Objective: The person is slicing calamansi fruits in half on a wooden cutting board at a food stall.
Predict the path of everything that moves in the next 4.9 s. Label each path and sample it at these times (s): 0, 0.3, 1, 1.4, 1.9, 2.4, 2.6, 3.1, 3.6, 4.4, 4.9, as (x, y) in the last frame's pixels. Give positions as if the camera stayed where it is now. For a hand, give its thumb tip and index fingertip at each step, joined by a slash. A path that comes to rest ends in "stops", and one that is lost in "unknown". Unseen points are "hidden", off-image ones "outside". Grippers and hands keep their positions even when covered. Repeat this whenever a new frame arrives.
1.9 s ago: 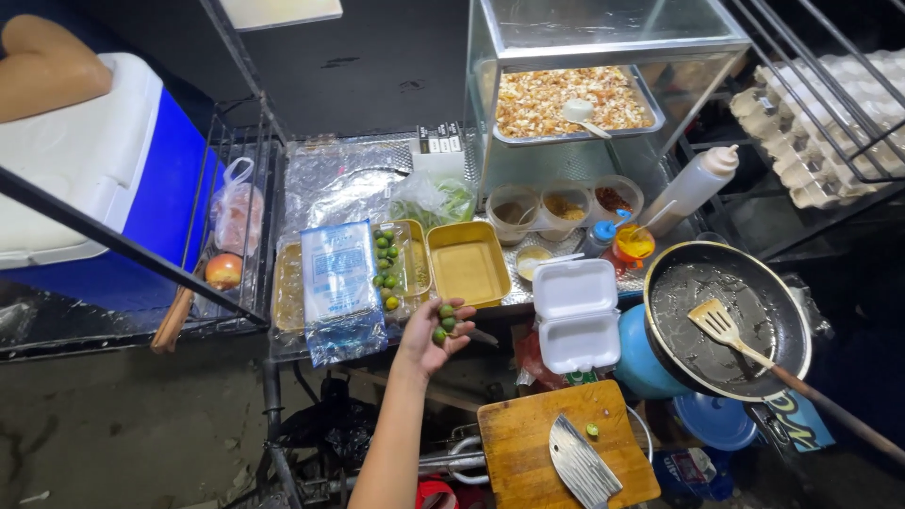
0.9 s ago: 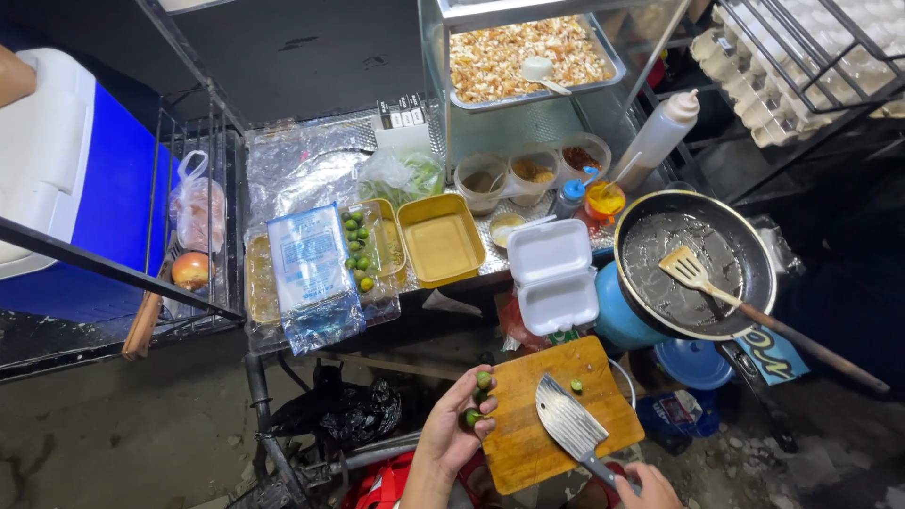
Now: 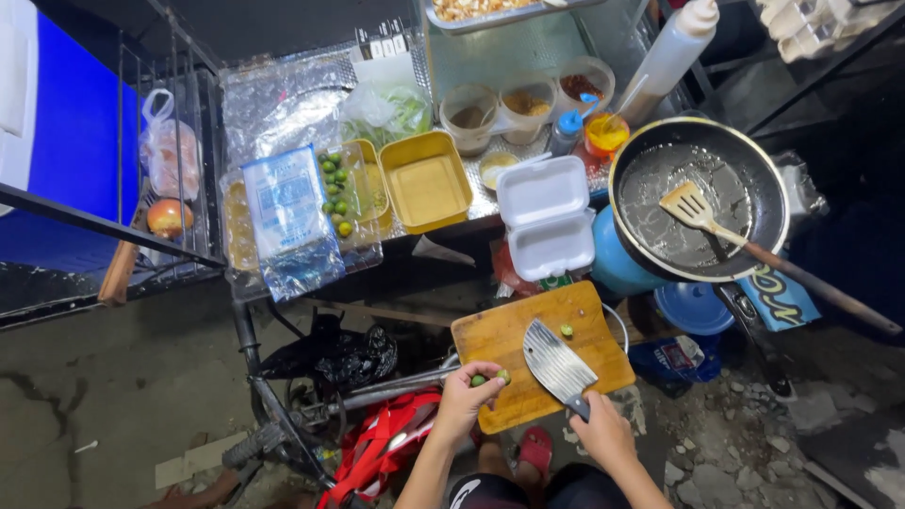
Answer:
cleaver with grey handle: (560, 370) (574, 379) (570, 391) (561, 389) (554, 384) (555, 393) (547, 376) (541, 375) (540, 382) (542, 390) (543, 402)
green calamansi: (502, 376) (520, 387) stops
green calamansi: (478, 380) (504, 392) hidden hidden hidden hidden hidden hidden hidden hidden hidden
left hand: (504, 381)/(501, 374) (522, 390)/(520, 382) (524, 393)/(524, 382) (525, 392)/(525, 384) (524, 392)/(523, 384) (522, 391)/(522, 384) stops
right hand: (575, 415)/(584, 412) (571, 422)/(579, 425) (567, 429)/(563, 446) (558, 418)/(556, 443) (554, 412)/(552, 435) (556, 426)/(553, 448) (547, 405)/(544, 426) (542, 405)/(540, 428) (541, 413)/(537, 432) (542, 424)/(538, 447) (541, 439)/(536, 463)

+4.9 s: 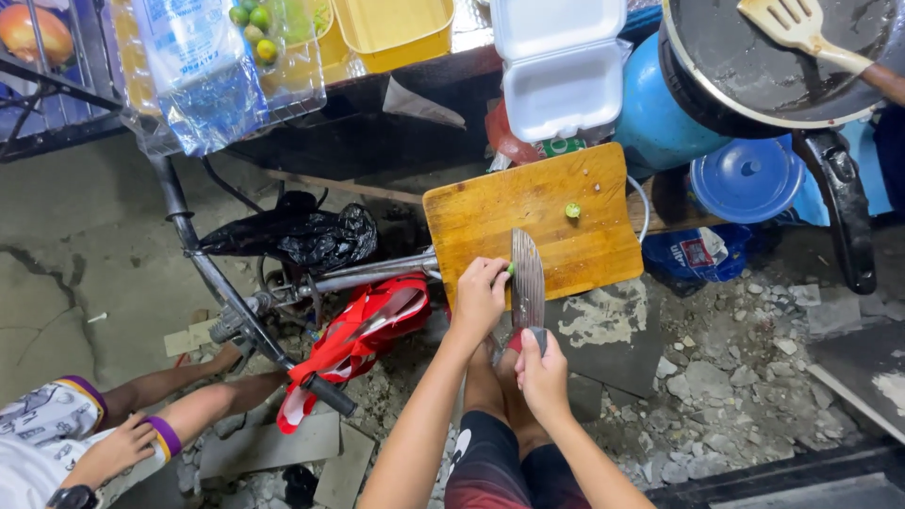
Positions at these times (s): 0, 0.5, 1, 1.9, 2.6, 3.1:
cleaver with grey handle: (529, 286) (528, 250) (541, 256) (570, 274) (565, 281) (536, 286)
right hand: (529, 330)/(520, 354) (533, 290)/(528, 312) (550, 291)/(539, 305) (587, 306)/(570, 323) (585, 313)/(572, 327) (560, 312)/(544, 329)

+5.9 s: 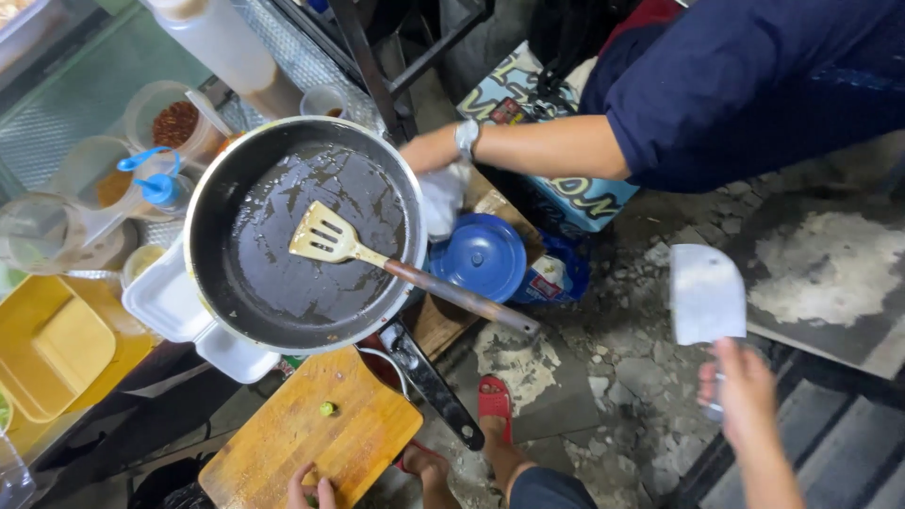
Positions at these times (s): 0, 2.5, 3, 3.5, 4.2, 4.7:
cleaver with grey handle: (710, 304) hidden hidden (398, 481) (315, 483) (295, 483)
green calamansi: hidden hidden outside outside (295, 495) (294, 495)

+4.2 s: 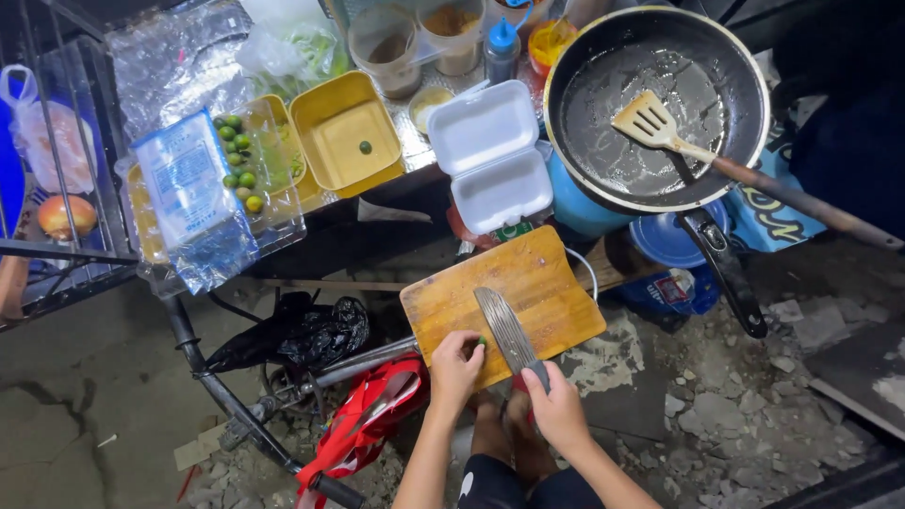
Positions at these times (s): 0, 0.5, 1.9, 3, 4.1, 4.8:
cleaver with grey handle: (509, 336) (495, 328) (496, 349) (473, 318) (511, 320) (517, 326)
green calamansi: (481, 341) (482, 340) (482, 340) (480, 340) (479, 341) (465, 314)
left hand: (480, 346)/(481, 339) (481, 344)/(481, 337) (479, 344)/(478, 337) (476, 347)/(476, 338) (477, 346)/(476, 339) (463, 322)/(462, 308)
right hand: (527, 370)/(527, 375) (512, 365)/(513, 365) (512, 395)/(520, 383) (488, 361)/(497, 352) (529, 365)/(532, 365) (535, 363)/(540, 366)

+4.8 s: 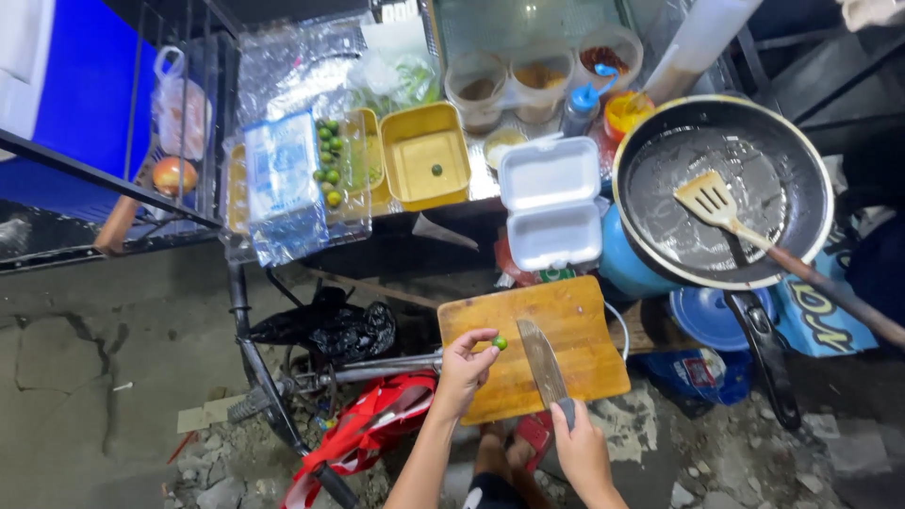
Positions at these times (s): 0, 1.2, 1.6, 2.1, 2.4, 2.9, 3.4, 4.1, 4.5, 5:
green calamansi: (499, 342) (441, 179) stops
green calamansi: hidden hidden (459, 330) (500, 353) (507, 366) (433, 390) (422, 430) (495, 380) (514, 374) (515, 368)
left hand: (497, 349)/(497, 336) (417, 215)/(427, 216) (468, 338)/(463, 326) (507, 360)/(498, 348) (518, 369)/(516, 361) (452, 385)/(435, 389) (432, 428)/(429, 418) (500, 384)/(491, 377) (514, 375)/(513, 367) (514, 375)/(512, 368)

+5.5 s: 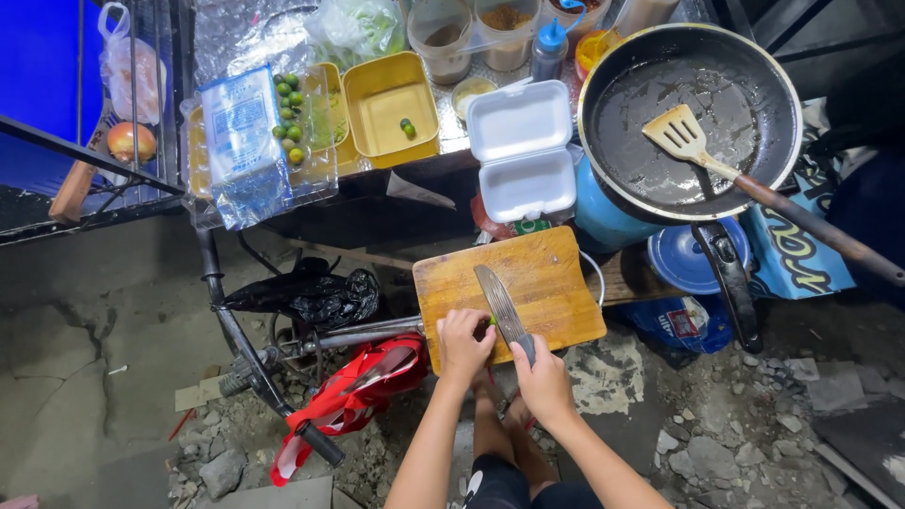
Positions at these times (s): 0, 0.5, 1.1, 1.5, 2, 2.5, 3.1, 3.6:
cleaver with grey handle: (502, 310) (498, 302) (496, 305) (509, 311) (495, 308) (494, 302) (490, 299) (486, 293)

